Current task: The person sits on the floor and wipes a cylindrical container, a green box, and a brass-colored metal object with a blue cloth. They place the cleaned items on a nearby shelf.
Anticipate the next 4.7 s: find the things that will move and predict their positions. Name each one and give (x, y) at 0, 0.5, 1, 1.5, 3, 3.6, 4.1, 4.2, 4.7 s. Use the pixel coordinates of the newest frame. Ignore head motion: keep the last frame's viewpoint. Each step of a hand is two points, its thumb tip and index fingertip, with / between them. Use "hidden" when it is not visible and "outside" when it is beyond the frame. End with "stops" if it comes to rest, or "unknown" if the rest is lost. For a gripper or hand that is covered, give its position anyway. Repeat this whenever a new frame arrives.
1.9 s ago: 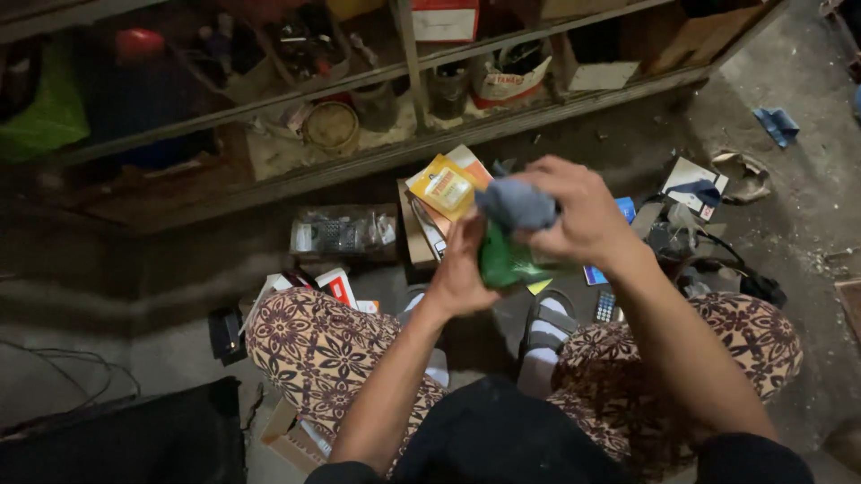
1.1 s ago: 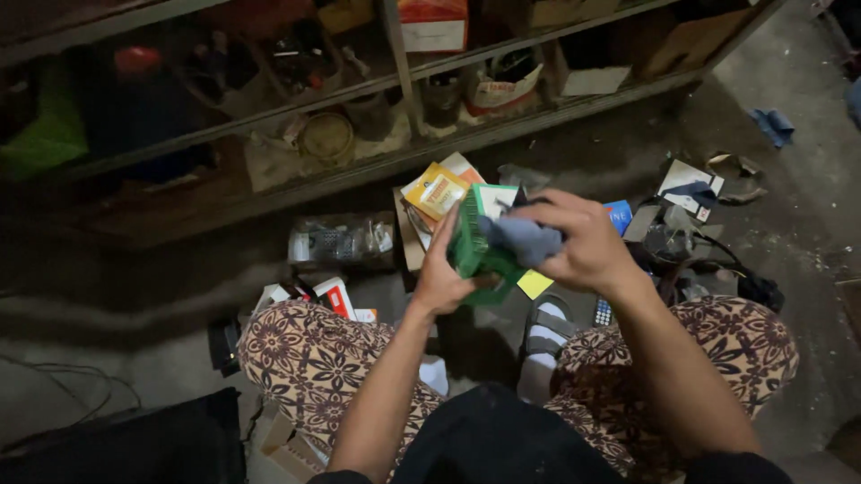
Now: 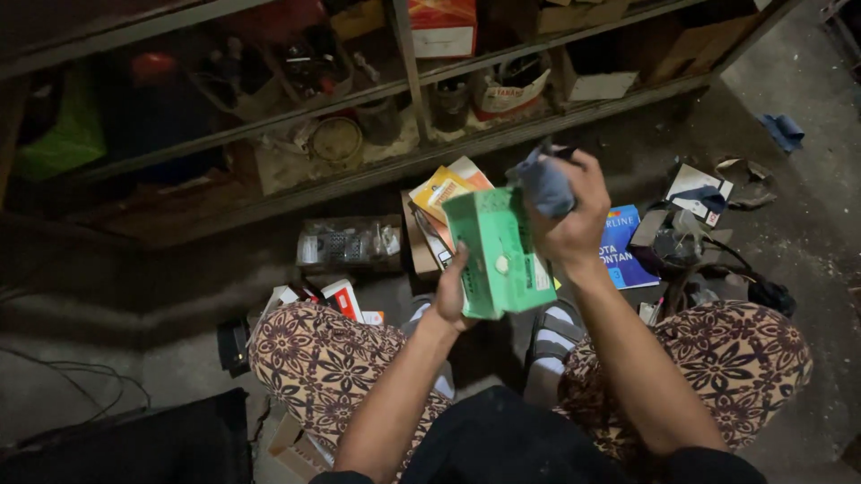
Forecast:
green blind rivet box: (498, 253) (473, 233) (485, 259) (479, 249) (482, 250) (471, 241) (443, 228) (442, 223) (433, 227)
blue wiping cloth: (545, 183) (498, 273) (508, 188) (493, 180) (516, 292) (513, 256) (493, 262) (501, 255) (481, 215)
left hand: (462, 243)/(504, 238) (437, 229)/(484, 222) (456, 246)/(493, 246) (449, 237)/(479, 234) (456, 237)/(473, 233) (445, 233)/(461, 226) (416, 219)/(434, 211) stops
right hand: (528, 189)/(547, 160) (482, 298)/(484, 261) (498, 191)/(498, 166) (498, 187)/(499, 144) (503, 297)/(509, 287) (500, 254)/(506, 237) (486, 267)/(488, 249) (492, 265)/(490, 251) (469, 224)/(470, 210)

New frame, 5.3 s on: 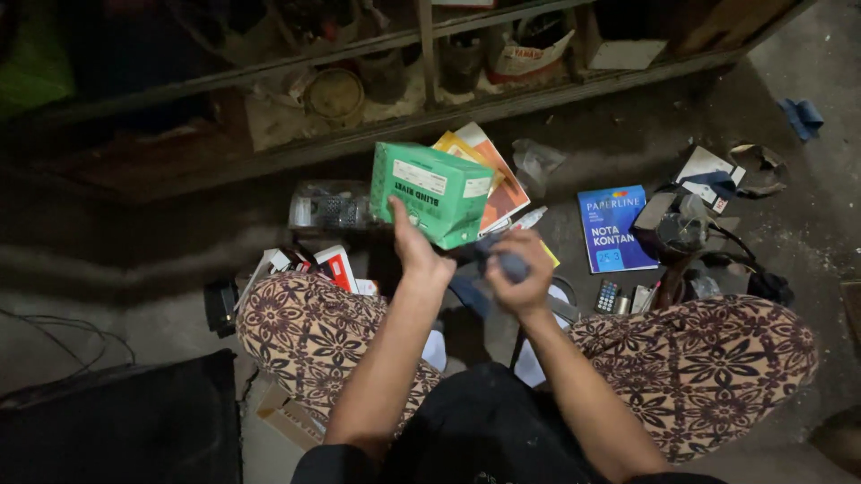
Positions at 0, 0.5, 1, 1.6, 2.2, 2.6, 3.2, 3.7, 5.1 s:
green blind rivet box: (432, 192) (444, 199) (492, 215) (538, 259) (535, 239) (533, 214) (516, 189) (502, 212) (524, 167)
blue wiping cloth: (500, 261) (501, 254) hidden hidden (599, 153) (595, 191) (634, 199) (540, 225) (621, 183)
left hand: (391, 198)/(421, 178) (404, 211)/(431, 188) (457, 210)/(473, 195) (520, 248)/(522, 212) (524, 263)/(529, 173) (530, 249)/(528, 167) (465, 192)/(456, 157) (504, 216)/(480, 173) (449, 184)/(499, 171)
right hand: (494, 259)/(498, 247) (508, 243)/(508, 234) (524, 217)/(505, 215) (554, 235)/(536, 231) (586, 187)/(572, 150) (557, 241)/(574, 170) (608, 195)/(621, 182) (531, 251)/(537, 206) (621, 174)/(626, 157)

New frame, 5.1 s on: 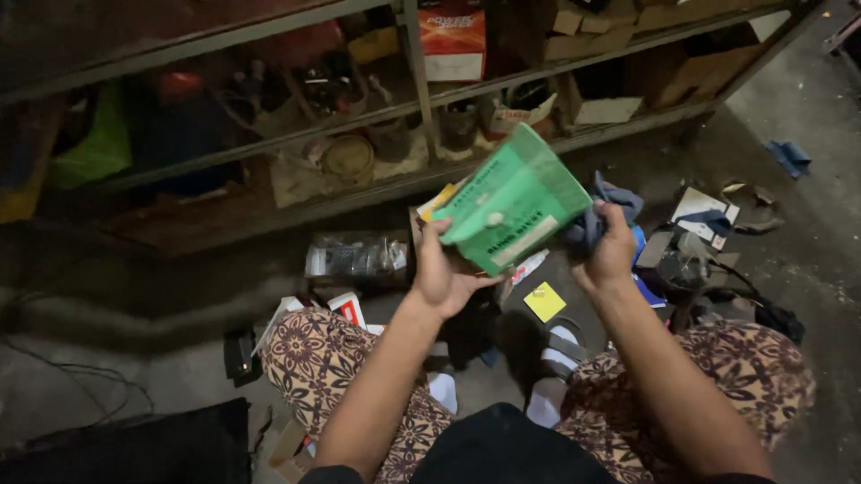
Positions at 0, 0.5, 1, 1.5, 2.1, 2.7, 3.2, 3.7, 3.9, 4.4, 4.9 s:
green blind rivet box: (511, 202) (515, 214) (488, 258) (477, 255) (470, 238) (379, 225) (87, 208) outside outside outside outside
blue wiping cloth: (603, 212) (564, 262) (574, 260) (553, 264) (552, 243) (462, 226) (311, 286) (157, 277) (63, 262) (139, 309) (197, 313)
left hand: (443, 218)/(489, 207) (441, 220)/(483, 218) (431, 228)/(455, 224) (410, 222)/(443, 224) (441, 281)/(407, 218) (392, 277)/(314, 255) (155, 253)/(26, 291) outside outside outside outside
right hand: (601, 205)/(604, 189) (576, 232)/(562, 233) (556, 296)/(553, 249) (535, 297)/(536, 238) (534, 273)/(530, 231) (443, 232)/(443, 202) (299, 292)/(291, 265) (137, 288)/(130, 265) (28, 266)/(34, 258) (118, 316)/(116, 298) (182, 321)/(175, 297)

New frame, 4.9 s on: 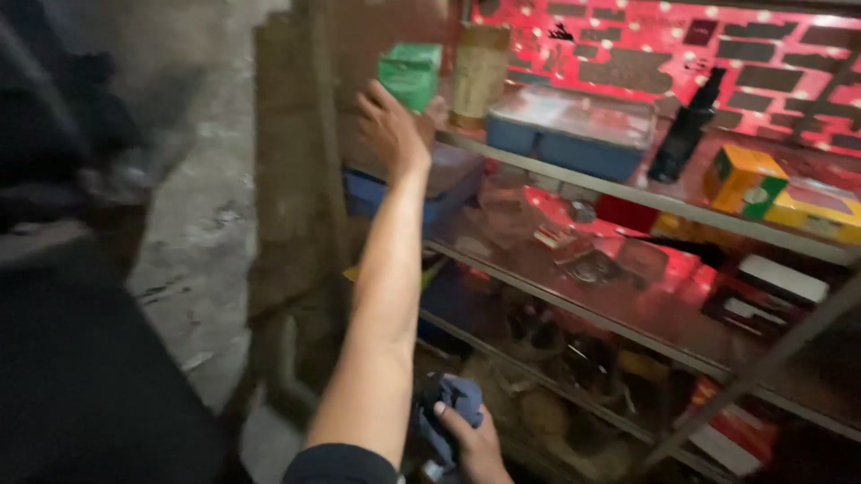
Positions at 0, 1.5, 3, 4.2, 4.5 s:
blue wiping cloth: (451, 411) outside outside outside outside
left hand: (433, 101)/(371, 84) outside outside outside outside
right hand: (443, 409)/(444, 384) outside outside outside outside

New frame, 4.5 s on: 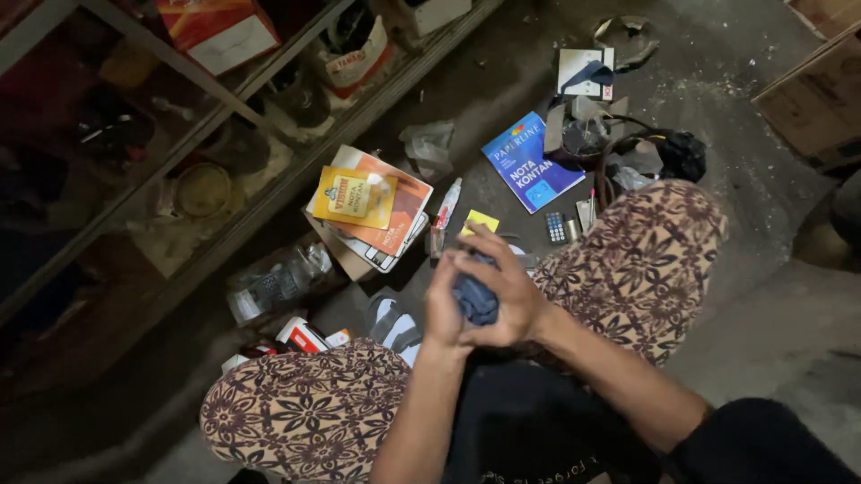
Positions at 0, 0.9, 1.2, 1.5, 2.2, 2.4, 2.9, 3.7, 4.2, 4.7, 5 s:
blue wiping cloth: (475, 292) (703, 244) (766, 240) (634, 316) (611, 306) (609, 309) (658, 287) (402, 235) (408, 232) (412, 177) (325, 264)
brass-colored metal brake caliper: hidden (638, 274) (638, 274) (638, 274) (638, 274) (638, 264) (681, 236) (195, 276) (175, 299) (163, 312) (176, 324)
left hand: (446, 255)/(463, 254) (498, 370)/(501, 308) (397, 302)/(401, 280) (409, 281)/(415, 268) (411, 268)/(416, 258) (415, 271)/(420, 261) (436, 277)/(438, 264) (342, 205)/(313, 174) (282, 245)/(314, 197) (233, 253)/(282, 219) (266, 251)/(298, 221)
right hand: (459, 332)/(459, 258) (693, 253)/(711, 211) (765, 224)/(787, 216) (635, 297)/(645, 298) (600, 288)/(635, 292) (609, 284)/(631, 291) (673, 264)/(668, 249) (378, 274)/(375, 206) (401, 258)/(394, 229) (400, 192)/(407, 155) (325, 285)/(292, 244)

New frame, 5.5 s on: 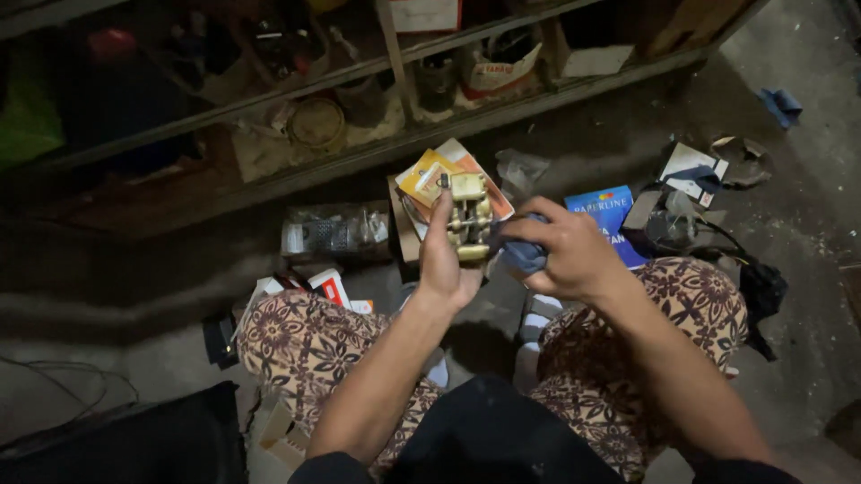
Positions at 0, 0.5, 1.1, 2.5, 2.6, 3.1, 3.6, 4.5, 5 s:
blue wiping cloth: (522, 250) (515, 177) (501, 231) (537, 200) (544, 187) (505, 218) (467, 255) (464, 277) (453, 248)
brass-colored metal brake caliper: (468, 216) (484, 230) (445, 218) (415, 202) (427, 209) (438, 221) (446, 209) (430, 214) (443, 207)
left hand: (444, 194)/(474, 191) (486, 224)/(485, 203) (414, 196)/(440, 182) (382, 194)/(409, 169) (402, 216)/(424, 187) (421, 221)/(449, 199) (419, 226)/(450, 214) (391, 220)/(421, 203) (430, 225)/(448, 217)
right hand: (515, 269)/(503, 236) (498, 209)/(495, 173) (493, 245)/(494, 213) (514, 233)/(523, 191) (527, 217)/(547, 172) (492, 253)/(499, 204) (479, 293)/(475, 245) (481, 316)/(462, 268) (467, 284)/(448, 245)

